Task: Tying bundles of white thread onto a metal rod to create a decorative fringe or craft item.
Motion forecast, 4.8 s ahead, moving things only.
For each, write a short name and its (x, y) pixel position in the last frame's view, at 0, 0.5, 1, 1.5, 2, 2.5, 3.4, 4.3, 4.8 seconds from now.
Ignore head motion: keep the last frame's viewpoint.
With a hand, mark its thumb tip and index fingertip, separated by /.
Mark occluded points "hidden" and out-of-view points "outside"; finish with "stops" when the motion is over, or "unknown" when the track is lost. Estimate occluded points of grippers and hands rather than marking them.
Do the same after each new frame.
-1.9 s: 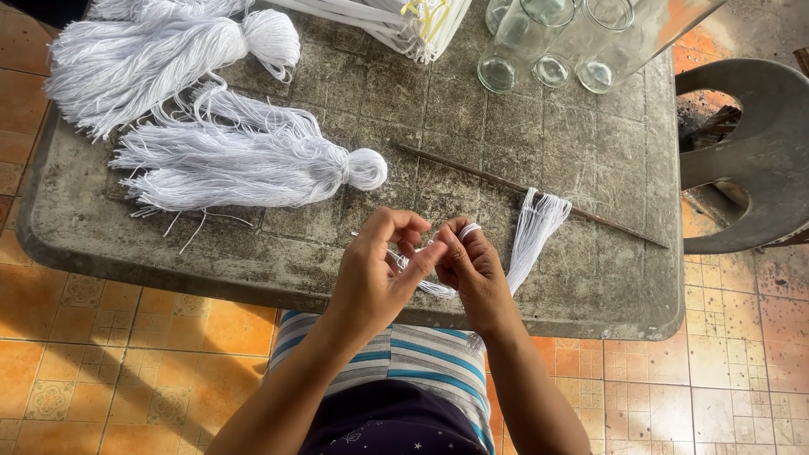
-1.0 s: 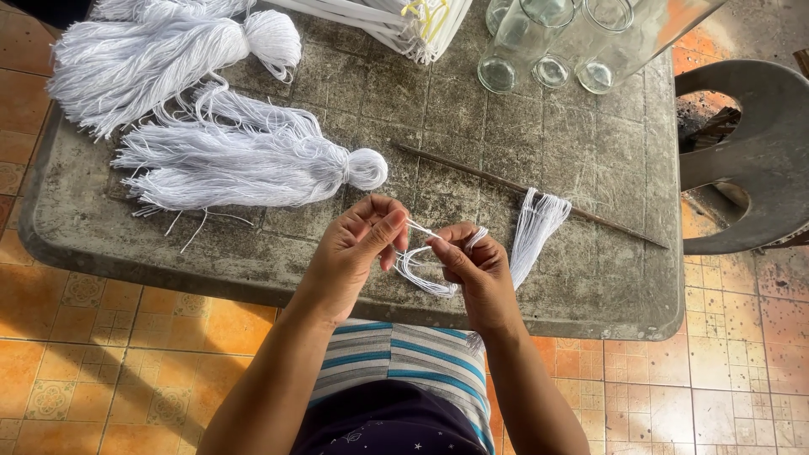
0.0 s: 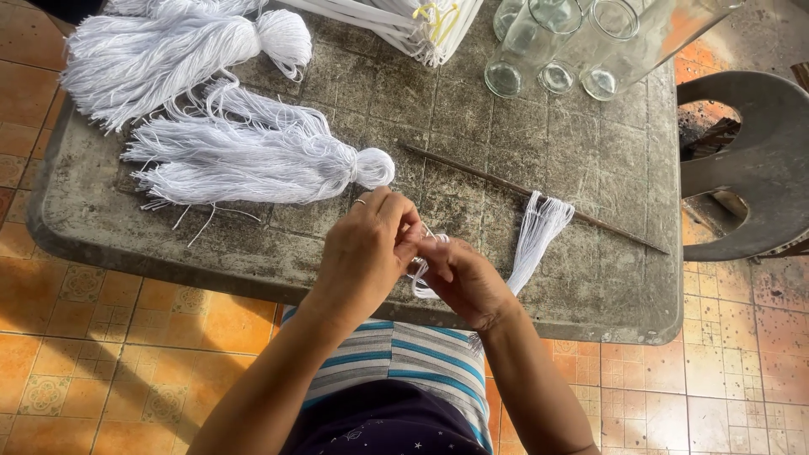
small bunch of looped white threads: (426, 263) (445, 250) (463, 251) (426, 233) (429, 234) (433, 239) (621, 289) (456, 227) (458, 244)
left hand: (418, 234)/(407, 231) (447, 270)/(449, 268) (391, 264)/(395, 262) (370, 188)/(362, 186) (377, 193)/(375, 193) (384, 209)/(392, 211) (368, 191)/(380, 170) (409, 213)/(406, 230) (410, 231)/(408, 251)
right hand: (426, 248)/(447, 275) (466, 194)/(418, 187) (438, 185)/(435, 181) (387, 182)/(378, 190) (378, 181)/(380, 186) (389, 190)/(390, 195) (671, 287)/(694, 301) (411, 234)/(409, 239) (421, 240)/(425, 246)

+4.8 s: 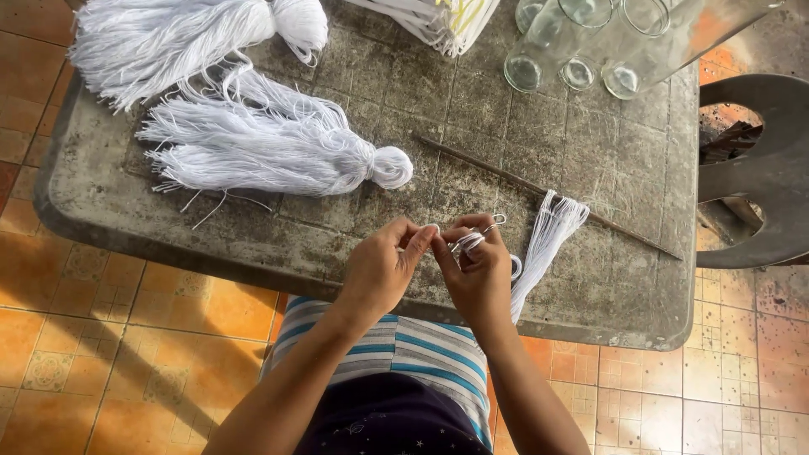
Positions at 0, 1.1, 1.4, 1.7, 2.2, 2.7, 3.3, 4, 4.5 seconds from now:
small bunch of looped white threads: (474, 245) (486, 266) (482, 256) (484, 266) (485, 259) (492, 253) (496, 249) (492, 265) (498, 271)
left hand: (427, 230)/(423, 251) (435, 238)/(443, 252) (431, 248)/(436, 271) (440, 238)/(450, 252) (452, 243)/(459, 262) (452, 262)/(448, 289) (452, 263)/(454, 285) (464, 265)/(468, 283) (429, 270)/(437, 283)
right hand: (436, 239)/(440, 245) (422, 270)/(428, 276) (441, 256)/(445, 263) (430, 271)/(435, 278) (450, 272)/(439, 246) (452, 251)/(448, 254) (470, 239)/(462, 242) (457, 260)/(437, 255) (524, 231)/(509, 231)

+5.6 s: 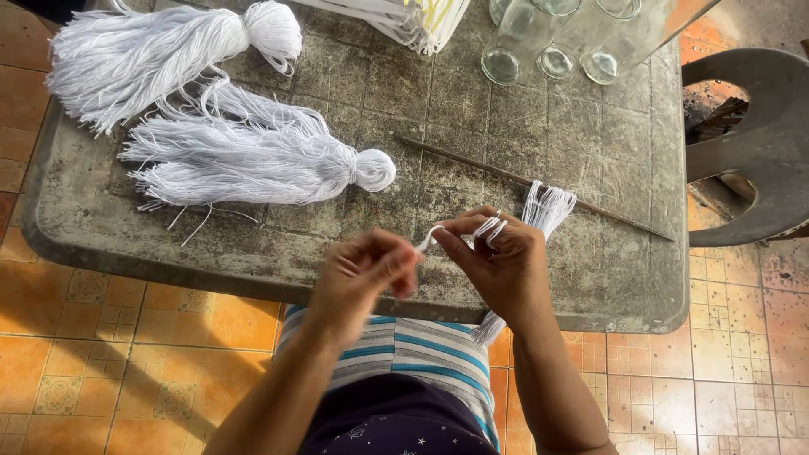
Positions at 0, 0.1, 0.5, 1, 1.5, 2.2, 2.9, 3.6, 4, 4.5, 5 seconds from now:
small bunch of looped white threads: (487, 233) (486, 234) (476, 250) (464, 228) (460, 263) (459, 264) (454, 264) (449, 267) stops
left hand: (411, 260)/(417, 265) (432, 275)/(442, 275) (414, 244)/(416, 243) (402, 250)/(412, 248) (425, 253)/(432, 246) (438, 243)/(431, 237) (422, 233)/(422, 238) (426, 231)/(428, 239) (411, 222)/(412, 233) (402, 214)/(407, 222) (417, 228)/(415, 239)
right hand: (436, 234)/(436, 234) (429, 235)/(427, 234) (449, 219)/(449, 212) (417, 224)/(411, 215) (447, 256)/(450, 255) (430, 241)/(440, 237) (436, 242)/(439, 242) (451, 228)/(438, 239) (450, 228)/(438, 239) (441, 239)/(439, 236) (424, 240)/(426, 236)

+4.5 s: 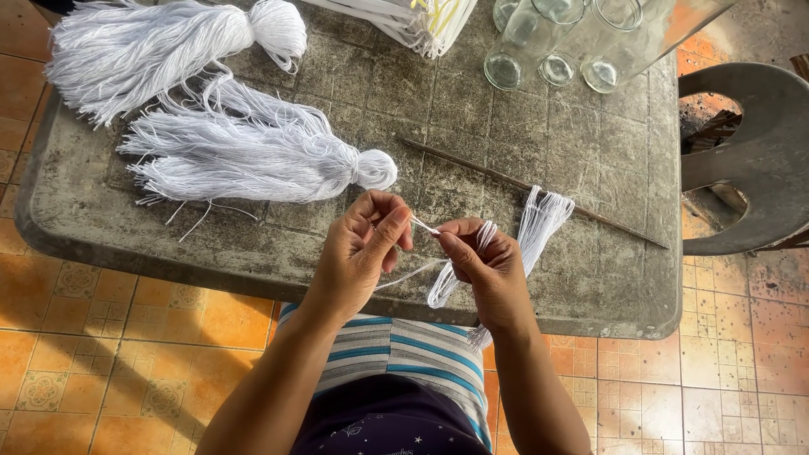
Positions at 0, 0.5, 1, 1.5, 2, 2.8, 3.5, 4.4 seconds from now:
small bunch of looped white threads: (453, 268) (450, 266) (433, 270) (443, 244) (475, 261) (440, 233) (442, 243) (451, 247)
left hand: (407, 214)/(411, 222) (421, 229)/(418, 239) (415, 236)/(411, 242) (453, 259)/(459, 263) (389, 345)/(368, 352) (373, 180)/(367, 180) (387, 190)/(385, 190) (378, 186)/(382, 180)
right hand: (443, 241)/(441, 237) (427, 241)/(428, 237) (436, 240)/(447, 259) (466, 216)/(398, 199) (547, 167)/(526, 173) (397, 185)/(394, 176) (385, 202)/(391, 188) (442, 199)/(445, 195)

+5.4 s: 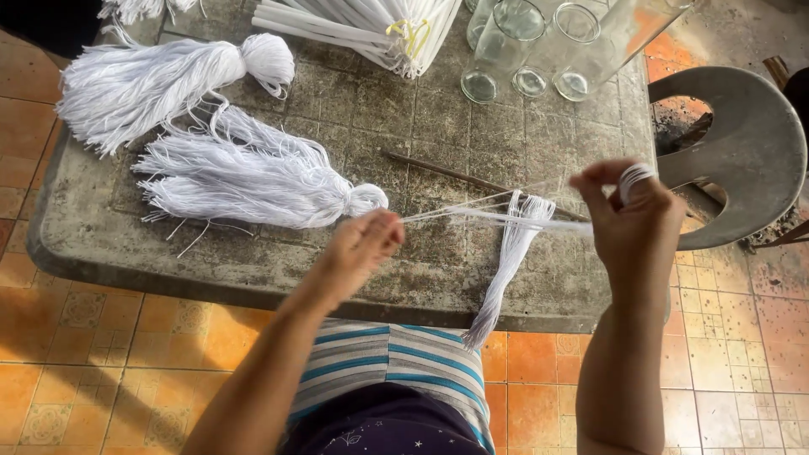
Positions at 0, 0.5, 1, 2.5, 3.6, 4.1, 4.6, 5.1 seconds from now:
small bunch of looped white threads: (556, 225) (449, 238) (447, 246) (444, 257) (460, 239) (447, 235) (444, 229) (432, 259)
left hand: (388, 223)/(398, 249) (405, 221)/(400, 244) (401, 251)/(403, 261) (418, 243)/(413, 242) (381, 250)/(386, 250) (346, 223)/(351, 226) (391, 252)/(397, 257) (412, 240)/(413, 236)
right hand: (576, 175)/(585, 183) (408, 241)/(406, 236) (402, 245)/(405, 258) (407, 261)/(408, 268) (422, 263)/(434, 217) (405, 242)/(404, 238) (404, 233)/(402, 229) (434, 248)/(432, 249)

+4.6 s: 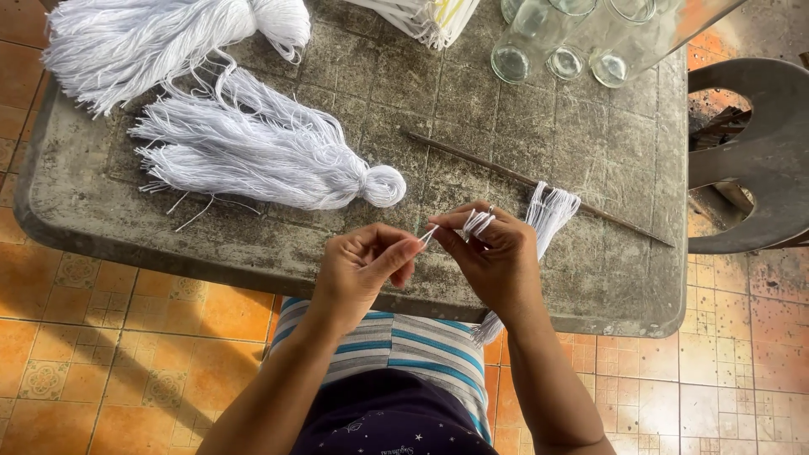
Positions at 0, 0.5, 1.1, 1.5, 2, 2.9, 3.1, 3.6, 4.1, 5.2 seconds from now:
small bunch of looped white threads: (475, 227) (464, 263) (471, 262) (456, 281) (452, 283) (451, 284) (458, 280) (447, 244) (475, 261) (443, 214)
left hand: (415, 248)/(420, 253) (446, 242)/(448, 239) (459, 282)/(452, 283) (432, 224)/(431, 233) (439, 232)/(438, 233) (405, 217)/(407, 222) (417, 232)/(417, 234) (419, 232)/(417, 233) (458, 281)/(465, 300) (359, 191)/(371, 180)
right hand: (431, 228)/(429, 224) (465, 249)/(462, 249) (445, 223)/(453, 222) (433, 239)/(438, 240) (457, 231)/(444, 237) (434, 243)/(432, 237) (456, 230)/(438, 204) (427, 262)/(426, 276) (501, 218)/(470, 232) (378, 210)/(390, 202)

